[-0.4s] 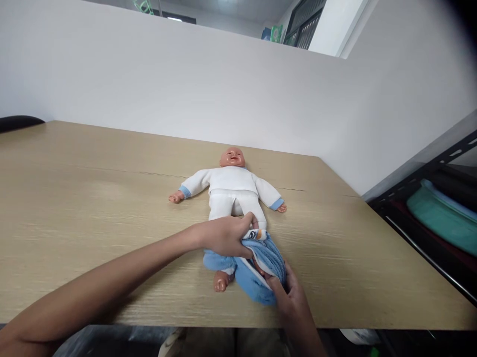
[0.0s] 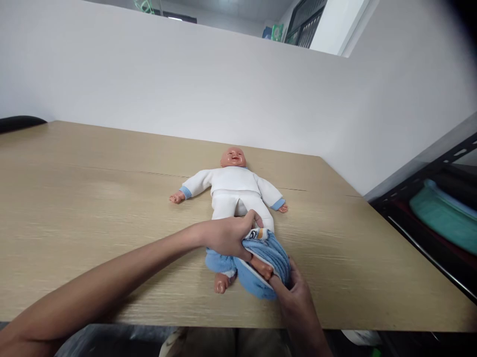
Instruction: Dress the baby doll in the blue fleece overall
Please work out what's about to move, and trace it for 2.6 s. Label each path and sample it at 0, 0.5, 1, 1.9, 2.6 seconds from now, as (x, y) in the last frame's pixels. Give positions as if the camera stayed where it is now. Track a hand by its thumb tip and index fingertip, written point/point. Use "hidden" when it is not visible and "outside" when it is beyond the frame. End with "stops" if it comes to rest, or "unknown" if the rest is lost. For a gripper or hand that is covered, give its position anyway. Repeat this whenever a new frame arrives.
blue fleece overall: (250, 261) (245, 243) (245, 243) (236, 229) (234, 214)
left hand: (250, 261)/(259, 228) (252, 242)/(251, 236) (234, 251)/(236, 230) (217, 206)/(217, 209) (224, 185)/(217, 189)
right hand: (267, 267)/(273, 251) (273, 249)/(271, 237) (273, 244)/(266, 232) (259, 207)/(256, 207) (252, 188)/(252, 190)

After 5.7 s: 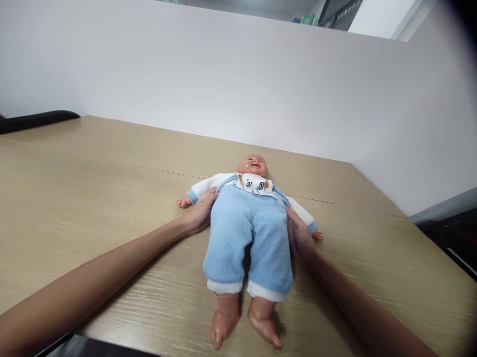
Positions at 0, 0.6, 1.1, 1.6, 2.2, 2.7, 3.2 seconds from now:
left hand: (223, 193)/(225, 197) (226, 195)/(221, 202) (226, 191)/(232, 191) (228, 191)/(233, 192) (222, 184)/(219, 191) (217, 185)/(217, 184) (215, 185)/(216, 187)
right hand: (283, 202)/(268, 197) (278, 218)/(280, 222) unknown

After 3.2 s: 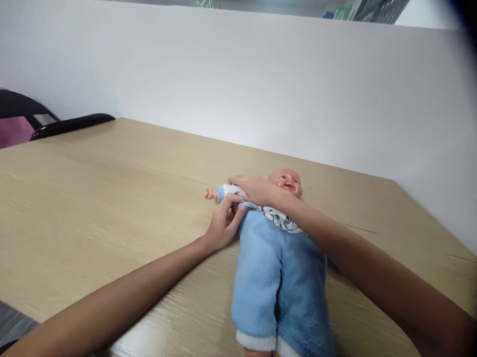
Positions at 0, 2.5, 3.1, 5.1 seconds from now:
baby doll in white top: (280, 237) (276, 227) (281, 230) (270, 230)
blue fleece overall: (281, 268) (277, 264) (279, 268) (269, 265)
right hand: (235, 196)/(230, 193) (281, 195)/(285, 199) (288, 202)/(296, 209) (327, 222)/(321, 229)

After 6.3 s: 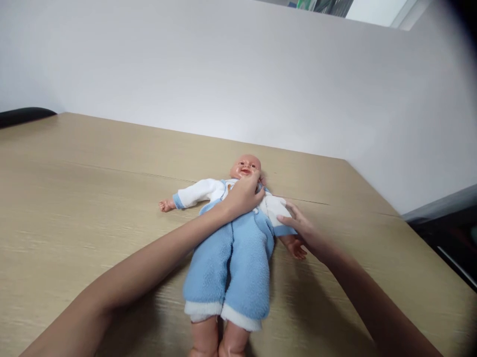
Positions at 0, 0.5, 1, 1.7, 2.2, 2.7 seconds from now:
left hand: (261, 188)/(264, 184) (265, 189)/(259, 184) (217, 200)/(215, 200) (212, 199)/(209, 208) stops
right hand: (276, 214)/(276, 202) (299, 223)/(299, 213) (269, 221)/(271, 233) (267, 214)/(267, 214) (267, 218)/(268, 221) (272, 212)/(264, 210)

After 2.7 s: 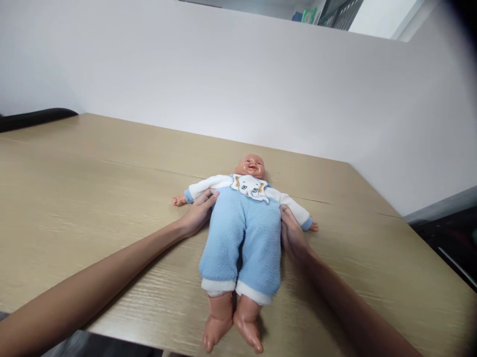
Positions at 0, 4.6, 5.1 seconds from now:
blue fleece overall: (244, 232) (187, 204) (203, 211)
right hand: (277, 205)/(270, 204) (236, 205)/(236, 203) (265, 222)/(278, 231)

